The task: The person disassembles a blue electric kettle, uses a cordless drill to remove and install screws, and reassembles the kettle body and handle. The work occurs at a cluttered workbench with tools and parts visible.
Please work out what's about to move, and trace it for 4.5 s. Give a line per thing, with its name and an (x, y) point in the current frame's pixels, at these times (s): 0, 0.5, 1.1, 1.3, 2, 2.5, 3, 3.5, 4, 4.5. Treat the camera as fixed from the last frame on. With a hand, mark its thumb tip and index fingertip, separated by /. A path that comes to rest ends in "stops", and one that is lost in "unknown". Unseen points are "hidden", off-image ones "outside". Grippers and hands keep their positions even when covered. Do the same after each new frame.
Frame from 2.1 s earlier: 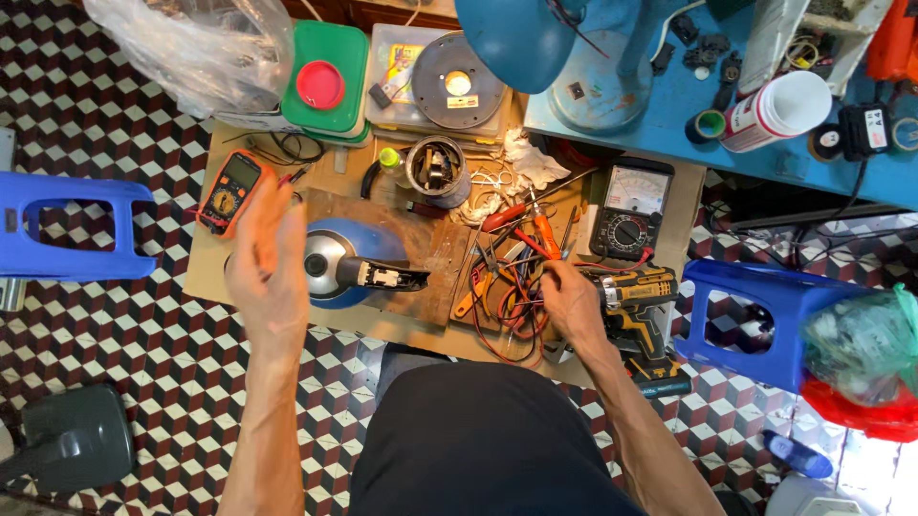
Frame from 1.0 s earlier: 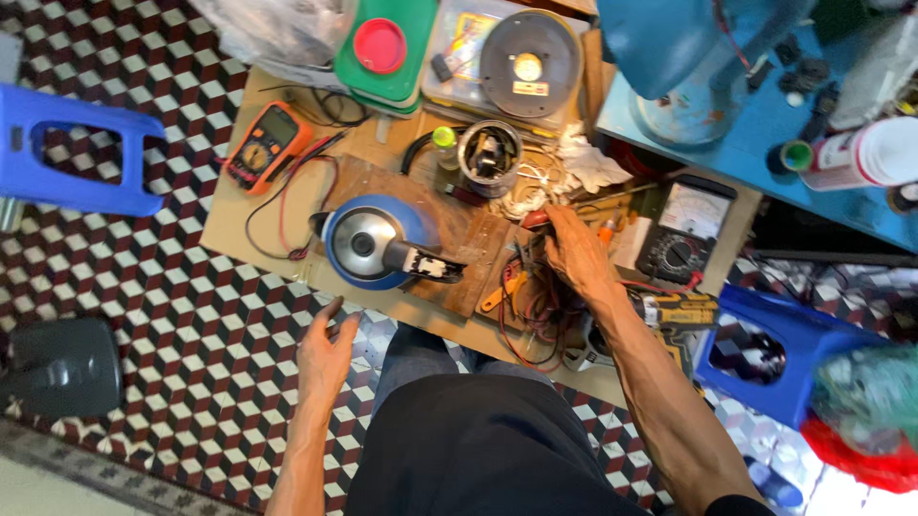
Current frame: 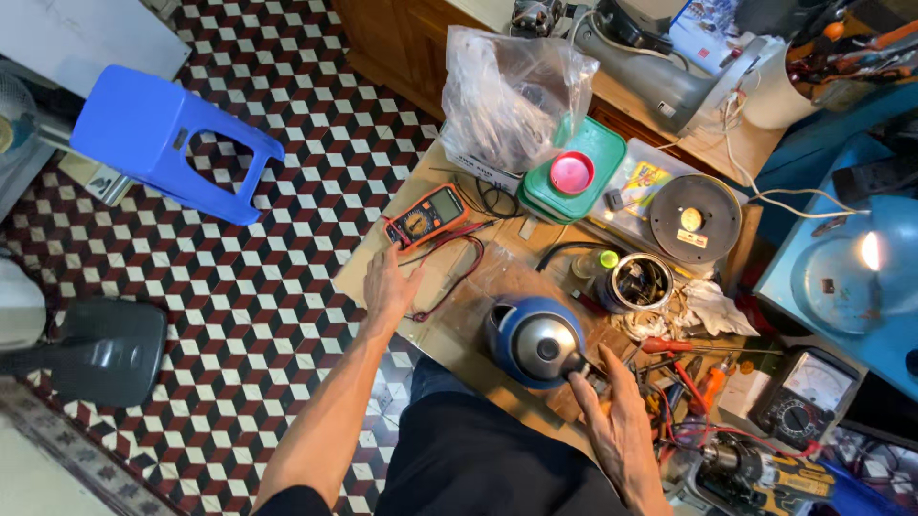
clear plastic bag of parts: (509, 100) (509, 100) (532, 123) (527, 145) (505, 123) (510, 145) (507, 152) (498, 155) (497, 150) (501, 146)
orange digital multimeter: (426, 218) (438, 232) (422, 261) stops
left hand: (422, 268)/(394, 240) (435, 266)/(414, 220) (535, 154)/(536, 99) (507, 207)/(520, 189) (459, 154)/(486, 133) (504, 169)/(512, 149) (460, 179)/(485, 163) (467, 168)/(478, 151) (463, 165)/(471, 164) (468, 181)/(478, 157)
right hand: (575, 379)/(603, 348) (524, 369)/(588, 335) (552, 283)/(611, 248) (554, 220)/(612, 164) (476, 190)/(477, 158) (575, 231)/(598, 213) (547, 336)/(573, 321) (546, 345)/(574, 337) (557, 366)/(588, 358) (564, 388)/(594, 380)

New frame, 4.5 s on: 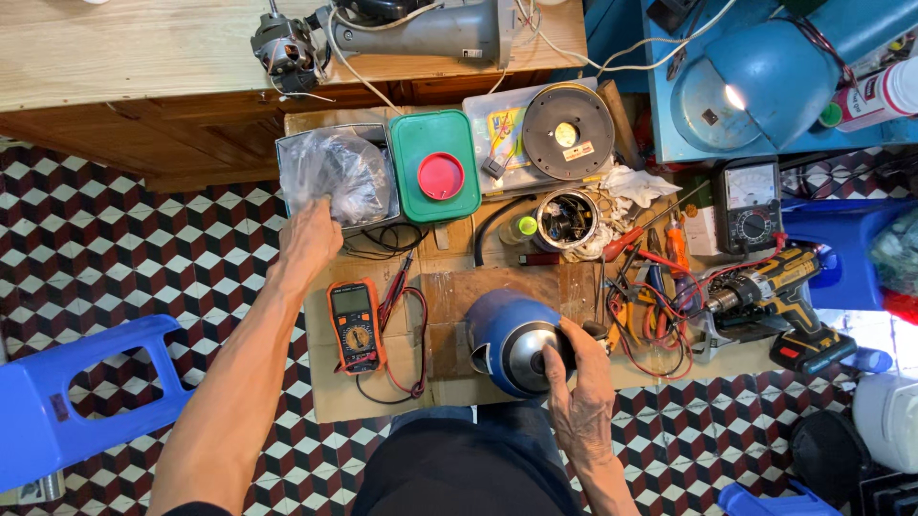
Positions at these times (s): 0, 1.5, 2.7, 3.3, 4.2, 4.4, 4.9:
clear plastic bag of parts: (336, 175) (313, 166) stops
curved black handle cover: (492, 221) (423, 274) (749, 306) (797, 279) (648, 269) (586, 278) (586, 278)
left hand: (334, 225)/(325, 196) (385, 293)/(387, 280) (651, 284)/(633, 258) (673, 285)/(675, 260) (620, 314)/(606, 287) (623, 326)/(606, 299) (634, 273)/(619, 254)
right hand: (550, 351)/(568, 324) (642, 430)/(648, 413) (728, 332)/(685, 300) (720, 318)/(697, 283) (786, 85)/(794, 72) (791, 66)/(803, 60) (667, 237)/(657, 221)

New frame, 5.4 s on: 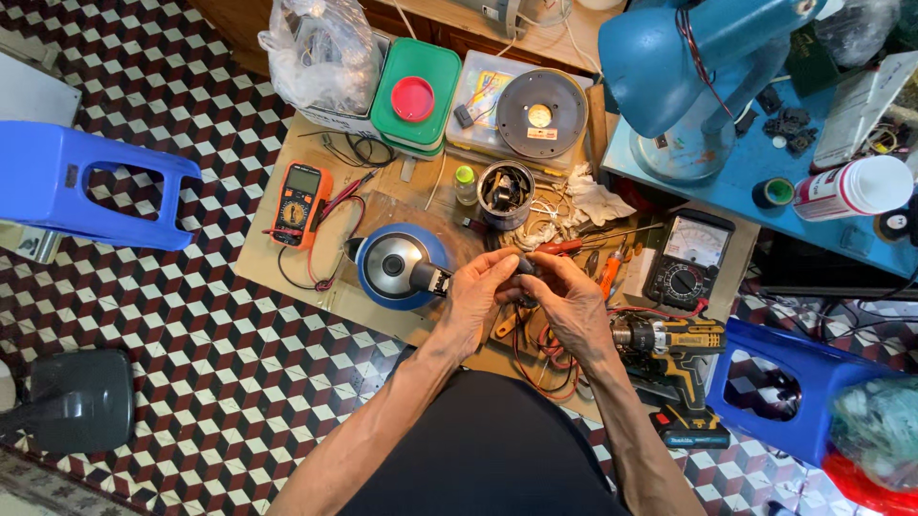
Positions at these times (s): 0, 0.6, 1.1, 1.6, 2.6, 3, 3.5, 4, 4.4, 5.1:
small black switch piece: (524, 265) (524, 263) (538, 261) (530, 269) (516, 277) (516, 281) (488, 291) (456, 281) stops
left hand: (508, 259)/(516, 252) (505, 259)/(516, 255) (527, 272)/(522, 266) (527, 286)/(522, 282) (513, 295)/(504, 274) (517, 301)/(499, 270) (488, 311)/(484, 303) (415, 292)/(401, 267) (422, 285)/(399, 239) (421, 287)/(398, 240)
right hand: (525, 282)/(527, 258) (534, 278)/(535, 258) (551, 270)/(551, 248) (544, 275)/(532, 266) (533, 277)/(520, 275) (533, 281)/(517, 277) (504, 298)/(500, 283) (455, 292)/(457, 269) stops

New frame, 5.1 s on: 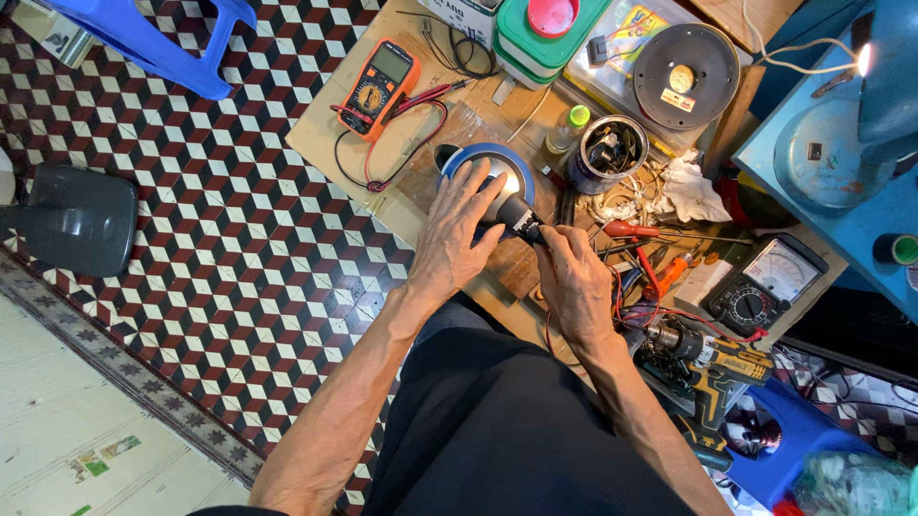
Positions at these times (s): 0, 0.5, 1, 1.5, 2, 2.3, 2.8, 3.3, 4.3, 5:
curved black handle cover: (565, 209) (565, 209) (565, 209) (565, 209) (565, 209) (565, 209) (565, 209) (565, 209) (565, 209) (565, 232)
small black switch piece: (538, 235) (539, 233) (544, 226) (550, 235) (554, 238) (547, 246) (546, 248) (553, 250) (552, 252) (543, 238)
left hand: (501, 231)/(501, 173) (502, 231)/(501, 174) (538, 243)/(503, 166) (529, 248)/(497, 176) (527, 253)/(493, 181) (525, 254)/(491, 182) (527, 256)/(491, 182) (531, 253)/(495, 177) (533, 252)/(494, 173) (511, 244)/(473, 159)
right hand: (537, 249)/(544, 229) (540, 248)/(549, 227) (538, 251)/(546, 230) (530, 263)/(545, 243) (527, 267)/(545, 244) (539, 264)/(531, 251) (532, 266)/(524, 256) (573, 249)/(539, 241) (579, 243)/(543, 240) (575, 264)/(577, 253)

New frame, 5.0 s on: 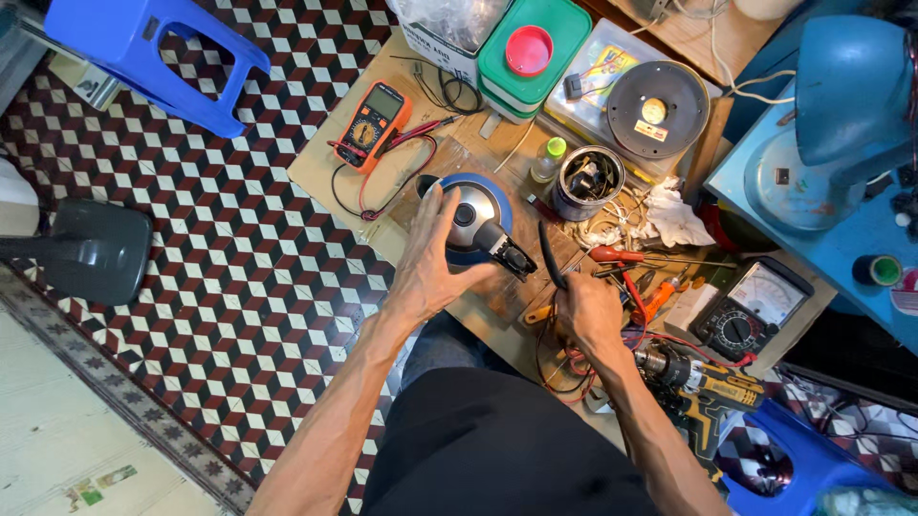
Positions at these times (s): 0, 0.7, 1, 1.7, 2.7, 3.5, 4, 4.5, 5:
curved black handle cover: (551, 258) (578, 322) (540, 343) (518, 261) (512, 260) stops
left hand: (492, 269)/(454, 189) (552, 341)/(564, 318) (524, 328)/(533, 317) (481, 245)/(473, 198) (496, 274)/(503, 213) (501, 266)/(501, 213) (500, 261)/(504, 200) (498, 257)/(497, 175) (475, 243)/(455, 191)
right hand: (564, 290)/(565, 280) (596, 336)/(585, 322) (538, 361)/(558, 314) (518, 286)/(541, 253) (515, 285)/(533, 249) stops

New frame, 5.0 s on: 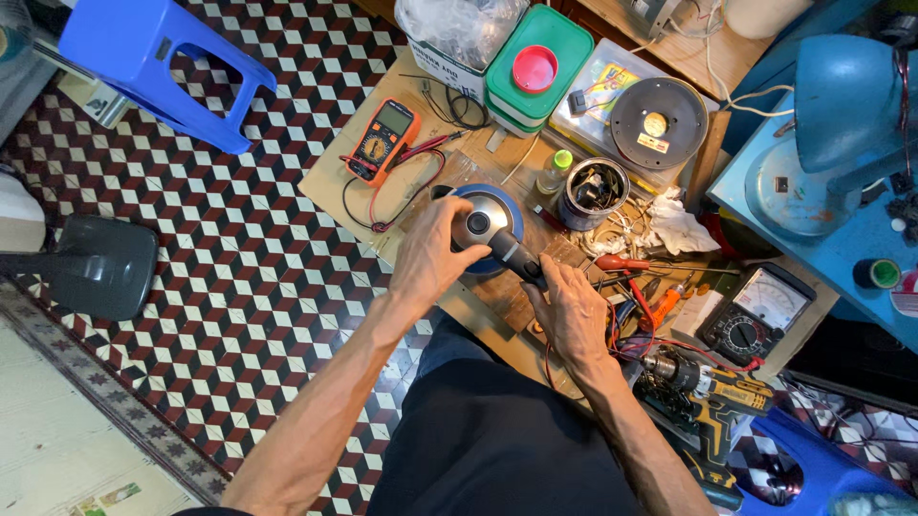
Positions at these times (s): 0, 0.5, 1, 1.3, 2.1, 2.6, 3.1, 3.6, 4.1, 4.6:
blue electric kettle: (482, 229) (478, 227) (480, 231) (479, 233) (485, 226) (516, 297) (523, 295) (509, 297) (489, 293) (492, 302)
curved black handle cover: (522, 261) (519, 260) (523, 263) (520, 263) (537, 252) (594, 287) (592, 281) (568, 258) (530, 244) (546, 265)
left hand: (484, 252)/(465, 202) (483, 253)/(475, 224) (492, 240)/(451, 185) (475, 243)/(456, 202) (452, 240)/(451, 202) (476, 287)/(472, 289) (541, 224)/(553, 218) (538, 238)/(550, 218) (502, 225)/(513, 212) (529, 262)/(557, 238)
right hand: (526, 290)/(543, 255) (524, 288)/(542, 254) (524, 287)/(541, 253) (520, 286)/(541, 252) (535, 271)/(554, 238) (572, 253)/(574, 234) (569, 250)/(569, 230) (568, 251)/(571, 235) (562, 286)/(559, 273) (556, 289)/(560, 275)

